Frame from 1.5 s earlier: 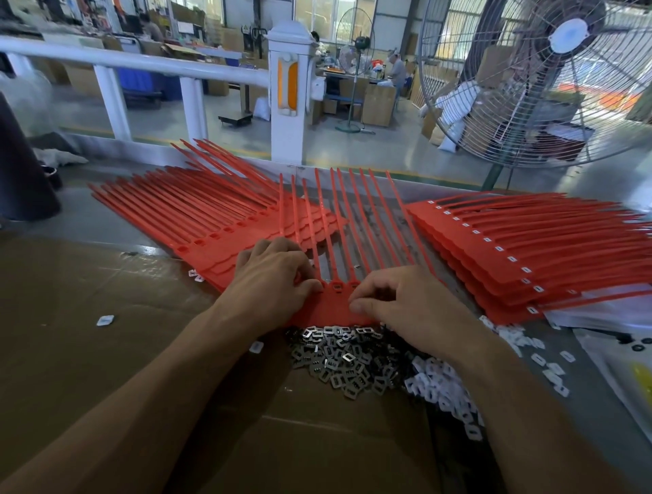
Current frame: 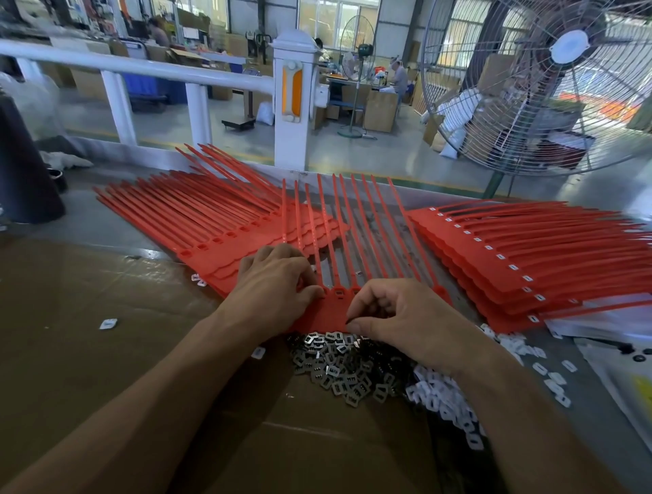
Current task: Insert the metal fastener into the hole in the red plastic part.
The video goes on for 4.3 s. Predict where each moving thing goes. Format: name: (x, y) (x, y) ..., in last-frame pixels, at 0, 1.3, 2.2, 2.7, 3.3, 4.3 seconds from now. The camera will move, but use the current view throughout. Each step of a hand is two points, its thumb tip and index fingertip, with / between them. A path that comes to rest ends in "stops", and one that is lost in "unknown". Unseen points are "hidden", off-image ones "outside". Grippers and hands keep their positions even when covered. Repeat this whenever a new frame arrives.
right hand: (346, 327)/(348, 319) (375, 275)/(377, 283) (374, 280)/(375, 287) (363, 333)/(363, 326) (360, 332)/(361, 329) (389, 277)/(391, 285)

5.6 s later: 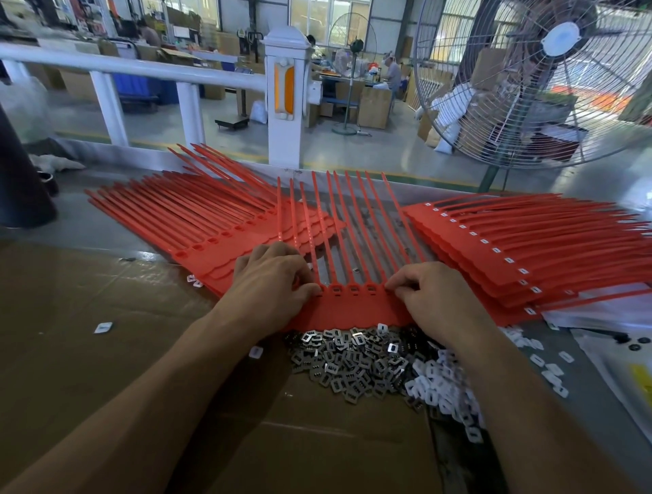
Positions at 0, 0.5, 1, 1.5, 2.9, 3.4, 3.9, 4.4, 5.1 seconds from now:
small metal fastener: hidden hidden (350, 336) (410, 268) (406, 281) hidden hidden hidden hidden
right hand: (398, 283)/(381, 283) (357, 327)/(359, 324) (351, 336)/(353, 331) (411, 267)/(407, 274) (406, 277)/(401, 280) (360, 326)/(372, 323) (363, 317)/(369, 314) (405, 276)/(405, 275) (420, 278)/(417, 275)

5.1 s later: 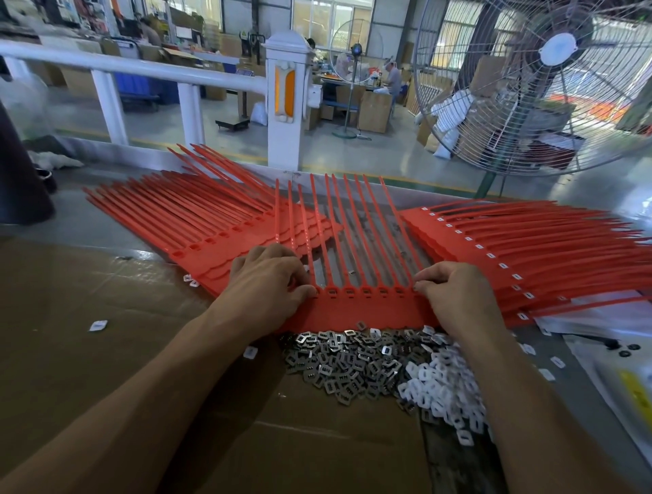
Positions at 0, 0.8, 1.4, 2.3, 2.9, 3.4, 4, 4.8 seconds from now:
right hand: (416, 282)/(413, 279) (419, 284)/(414, 284) (356, 324)/(355, 319) (407, 276)/(404, 275) (437, 277)/(429, 279) (435, 282)/(428, 290) (434, 284)/(431, 293) (433, 349)/(443, 334)

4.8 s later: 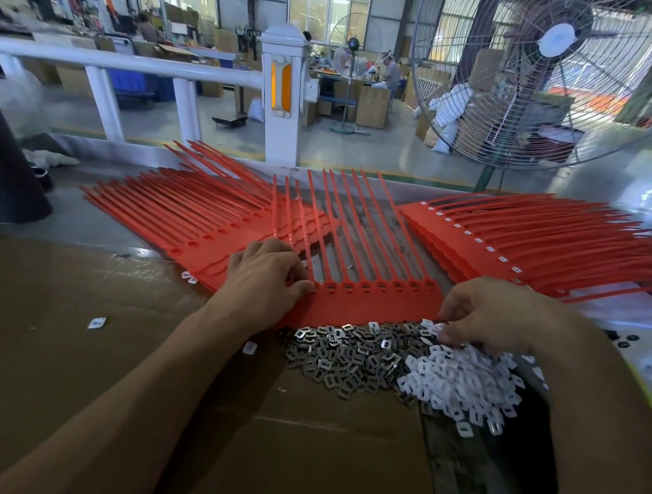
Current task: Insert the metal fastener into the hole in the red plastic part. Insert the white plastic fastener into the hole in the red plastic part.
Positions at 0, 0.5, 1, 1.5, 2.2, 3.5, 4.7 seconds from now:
white plastic fastener: hidden (420, 311) (347, 295) (344, 295) (287, 272) (276, 288) hidden
left hand: (316, 281)/(310, 279) (318, 280)/(312, 279) (338, 291)/(346, 286) (344, 293)/(346, 292) (285, 271)/(286, 269) (282, 278)/(278, 278) (286, 274)/(272, 284)
right hand: (433, 342)/(443, 327) (419, 313)/(424, 316) (345, 296)/(352, 302) (343, 293)/(346, 295) (352, 285)/(357, 291) stops

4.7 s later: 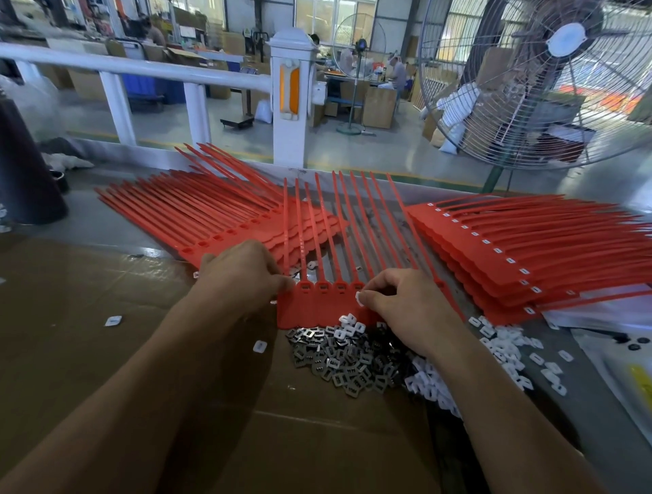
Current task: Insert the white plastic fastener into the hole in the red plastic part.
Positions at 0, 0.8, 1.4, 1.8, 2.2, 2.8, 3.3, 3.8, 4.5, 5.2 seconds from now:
white plastic fastener: (360, 297) (361, 288) (353, 272) (351, 270) (338, 273) (351, 281) (344, 280) (306, 281) (309, 287) hidden
left hand: (294, 274)/(281, 284) (295, 278)/(280, 282) (350, 277)/(357, 265) (350, 273)/(348, 272) (338, 264)/(337, 263) (340, 279)/(355, 268) (343, 284)/(345, 276) (307, 279)/(304, 273) (305, 278)/(314, 276) (300, 285)/(319, 280)
right hand: (358, 290)/(362, 294) (360, 280)/(362, 285) (352, 272)/(351, 280) (352, 271)/(348, 278) (354, 270)/(349, 276) (352, 281)/(350, 271) (354, 277)/(351, 260) (351, 290)/(347, 289) (350, 292)/(348, 290) (339, 318)/(344, 315)

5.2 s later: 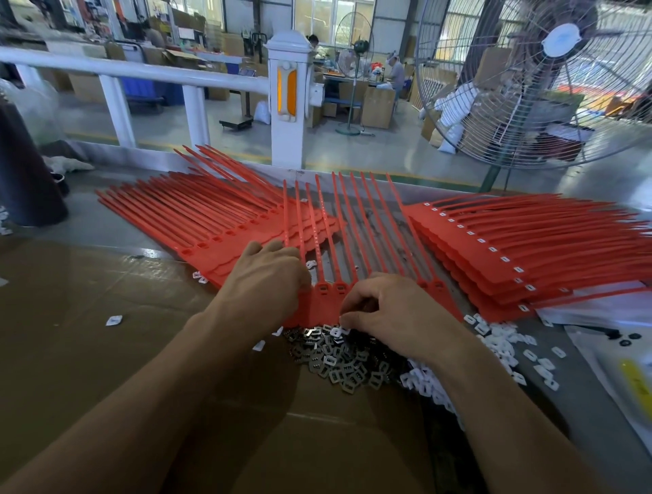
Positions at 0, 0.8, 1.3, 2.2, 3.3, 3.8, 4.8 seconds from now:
white plastic fastener: (343, 328) (354, 271) (348, 265) (313, 276) hidden hidden hidden
white plastic fastener: hidden hidden hidden hidden (353, 319) (347, 320) (344, 282)
left hand: (297, 284)/(316, 279) (349, 284)/(352, 274) (349, 269)/(348, 268) (318, 272)/(314, 268) (328, 285)/(338, 274) (328, 285)/(337, 281) (322, 289)/(331, 276)
right hand: (336, 317)/(340, 313) (354, 268)/(344, 284) (353, 259)/(342, 274) (351, 291)/(351, 298) (351, 312)/(349, 307) (345, 314)/(348, 312) (346, 280)/(339, 272)

